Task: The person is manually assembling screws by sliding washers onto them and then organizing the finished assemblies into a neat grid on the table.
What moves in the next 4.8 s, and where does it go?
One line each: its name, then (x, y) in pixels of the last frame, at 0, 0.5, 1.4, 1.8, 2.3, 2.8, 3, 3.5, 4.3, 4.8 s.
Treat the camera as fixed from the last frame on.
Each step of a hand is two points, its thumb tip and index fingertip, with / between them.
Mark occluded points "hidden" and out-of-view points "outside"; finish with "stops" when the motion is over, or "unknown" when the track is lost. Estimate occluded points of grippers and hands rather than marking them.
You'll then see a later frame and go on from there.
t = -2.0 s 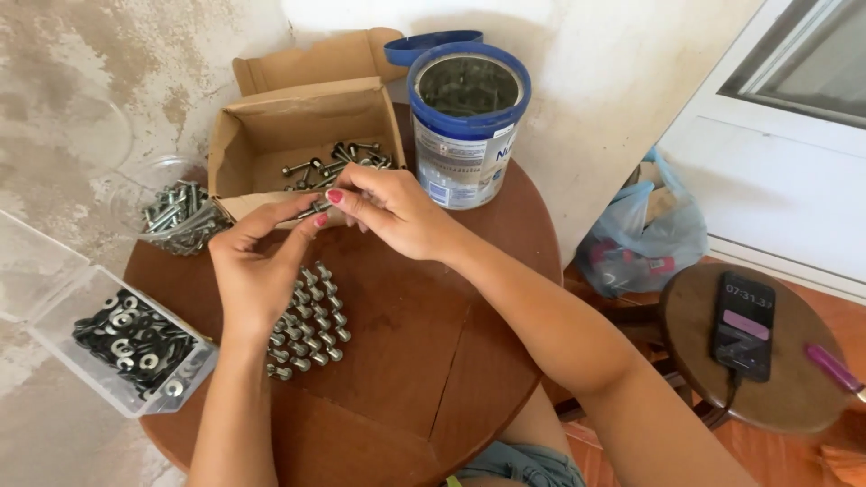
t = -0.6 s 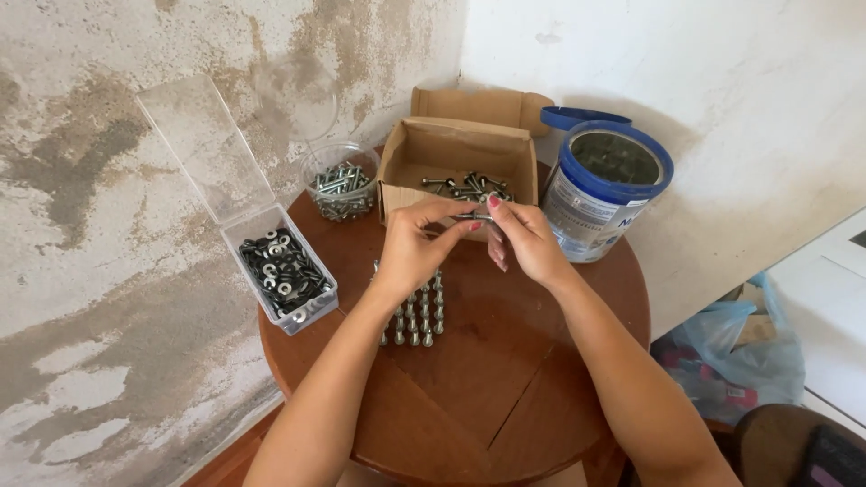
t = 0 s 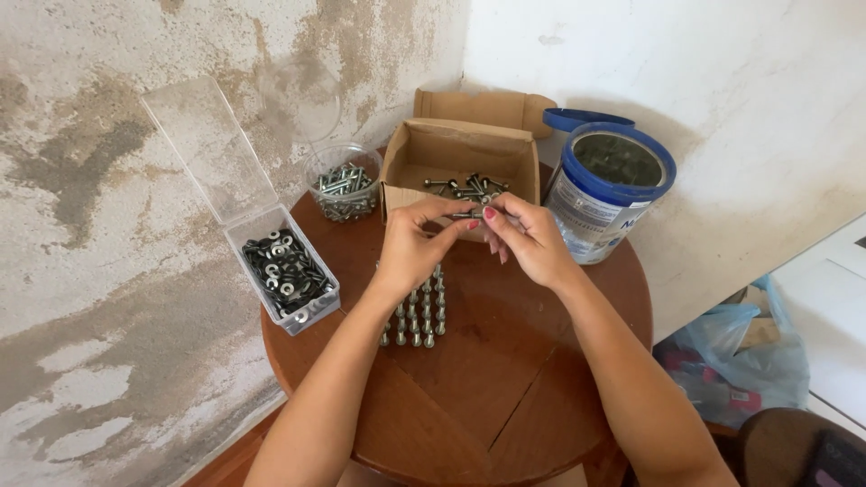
left hand: (478, 222)/(477, 204) (477, 225)/(479, 207) (482, 227)/(483, 207) (473, 222)/(473, 204) (480, 228)/(483, 208) (473, 220)/(471, 203) (473, 221)/(472, 204) (485, 236)/(491, 218) (472, 221)/(472, 203) (476, 228)/(481, 207)
right hand: (486, 211)/(479, 227) (492, 202)/(483, 230) (493, 201)/(497, 245) (491, 208)/(482, 217) (491, 203)/(486, 242) (487, 212)/(482, 215) (488, 211)/(481, 215) (495, 202)/(509, 247) (498, 217)/(490, 223) (488, 228)/(471, 226)

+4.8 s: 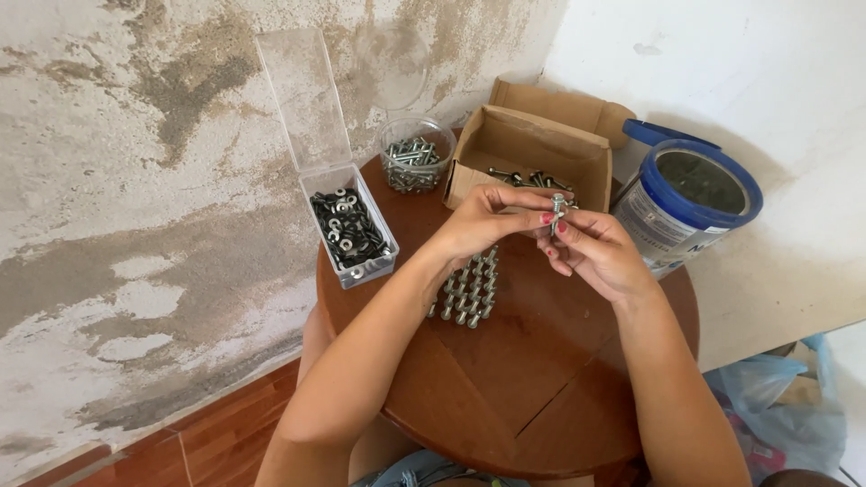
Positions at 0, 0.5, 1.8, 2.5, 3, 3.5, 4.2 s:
left hand: (552, 220)/(559, 201) (555, 230)/(566, 215) (552, 238)/(563, 222) (548, 236)/(562, 222) (547, 228)/(561, 218) (551, 232)/(563, 221) (552, 239)/(563, 222)
right hand: (557, 224)/(540, 219) (554, 234)/(540, 233) (537, 247)/(545, 240) (535, 245)/(546, 242) (546, 234)/(536, 234) (537, 241)/(548, 237) (536, 246)/(536, 244)

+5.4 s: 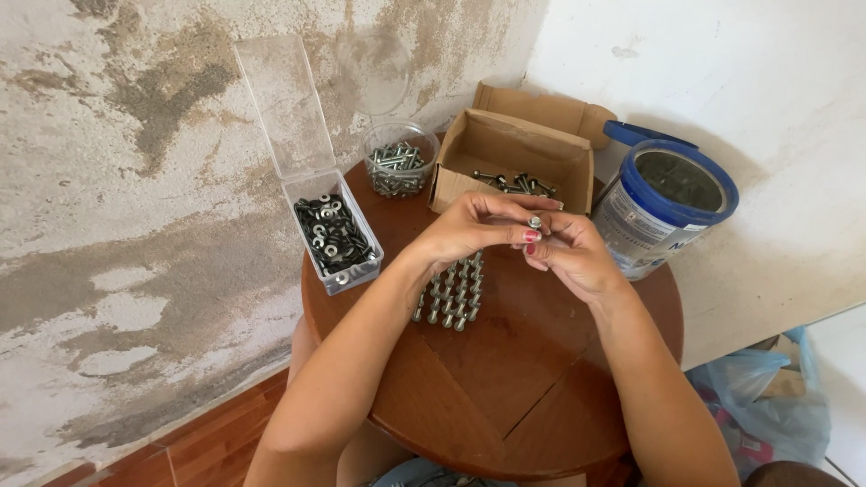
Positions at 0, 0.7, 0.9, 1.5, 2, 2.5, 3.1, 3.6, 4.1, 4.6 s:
right hand: (524, 246)/(534, 244) (525, 239)/(520, 239) (524, 243)/(524, 239) (522, 237)/(516, 241) (517, 249)/(522, 241) (522, 245)/(517, 238) (524, 243)/(514, 236) (511, 251)/(525, 245) (524, 245)/(512, 235) (513, 253)/(515, 241)

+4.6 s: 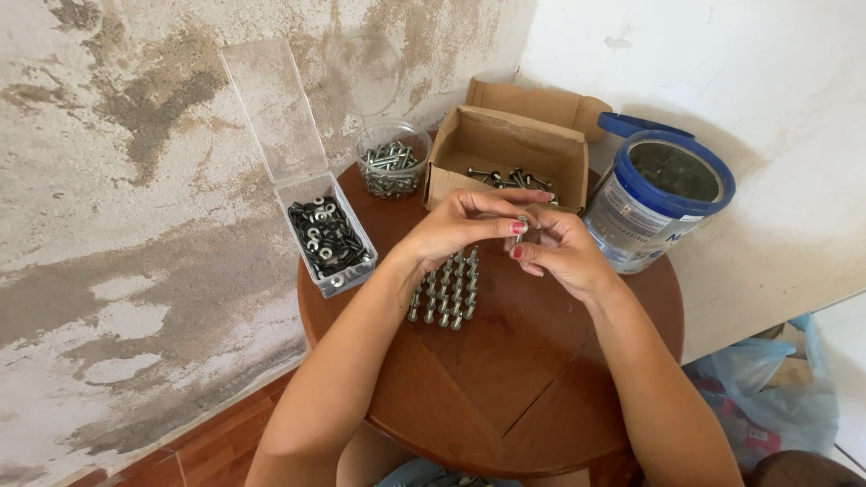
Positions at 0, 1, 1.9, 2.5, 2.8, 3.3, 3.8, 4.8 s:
silver hex-head screw with washer: (520, 230) (519, 232) (520, 237) (520, 229) (519, 212) (545, 187) hidden hidden
left hand: (526, 229)/(538, 218) (522, 229)/(535, 217) (524, 245)/(533, 231) (525, 236)/(533, 216) (510, 185)/(513, 169) (500, 197)/(494, 180) (484, 249)/(490, 245) (507, 185)/(497, 172)
right hand: (507, 250)/(509, 237) (517, 240)/(506, 232) (500, 266)/(520, 251) (505, 252)/(516, 245) (516, 227)/(516, 226) (549, 193)/(548, 192) (548, 198)/(551, 173) (519, 218)/(515, 202)

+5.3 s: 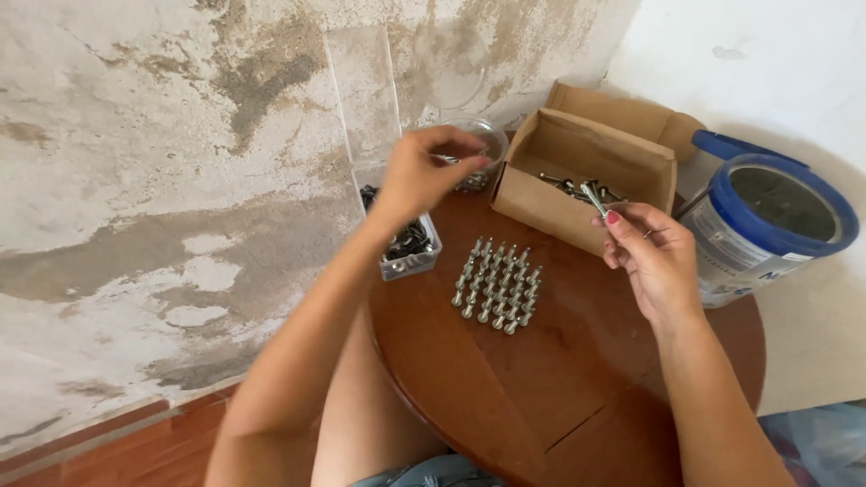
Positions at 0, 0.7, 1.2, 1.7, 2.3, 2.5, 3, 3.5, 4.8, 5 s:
silver hex-head screw: (594, 200) (581, 210) (579, 211) (576, 212) (574, 217) (575, 215) (573, 215) (566, 218) (598, 209) (601, 207)
left hand: (486, 165)/(485, 145) (398, 264)/(403, 219) (395, 241)/(401, 199) (407, 236)/(415, 227) (403, 254)/(408, 236) (401, 247)/(408, 227) (382, 221)/(388, 223) (444, 200)/(445, 189) (574, 220)/(583, 200) (586, 216)/(589, 193)
right hand: (611, 216)/(610, 207) (597, 222)/(597, 215) (596, 220)/(595, 214) (593, 220)/(592, 214) (592, 222)/(590, 218) (592, 222)/(590, 217) (592, 223)/(590, 217) (584, 232)/(587, 221) (603, 217)/(612, 207) (607, 216)/(615, 208)

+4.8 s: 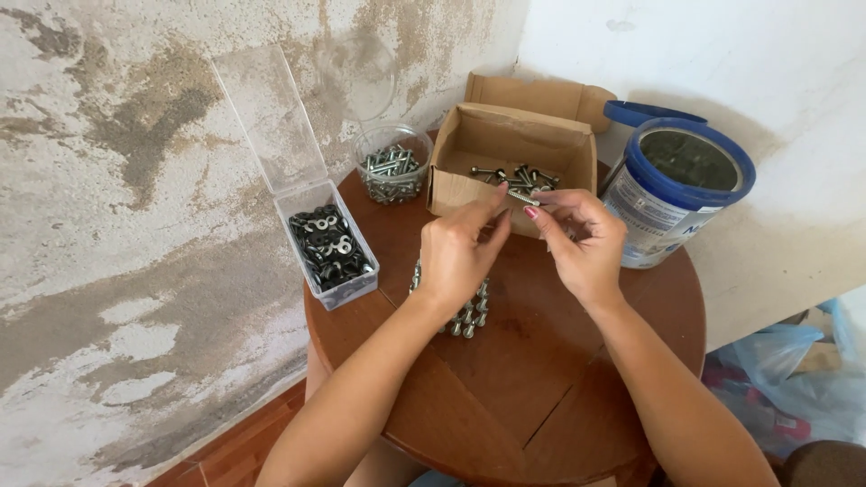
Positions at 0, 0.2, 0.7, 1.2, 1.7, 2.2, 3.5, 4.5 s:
silver hex-head screw: (525, 199) (527, 196) (516, 203) (514, 207) (512, 209) stops
metal and black rubber washer: (505, 189) (509, 191) (500, 202) (497, 206) (496, 208) stops
right hand: (531, 206)/(537, 195) (534, 204)/(540, 195) (530, 208)/(535, 195) (526, 209)/(530, 195) (531, 207)/(528, 205) (530, 204)/(526, 193) (525, 207)/(522, 211) (529, 212)/(526, 209)

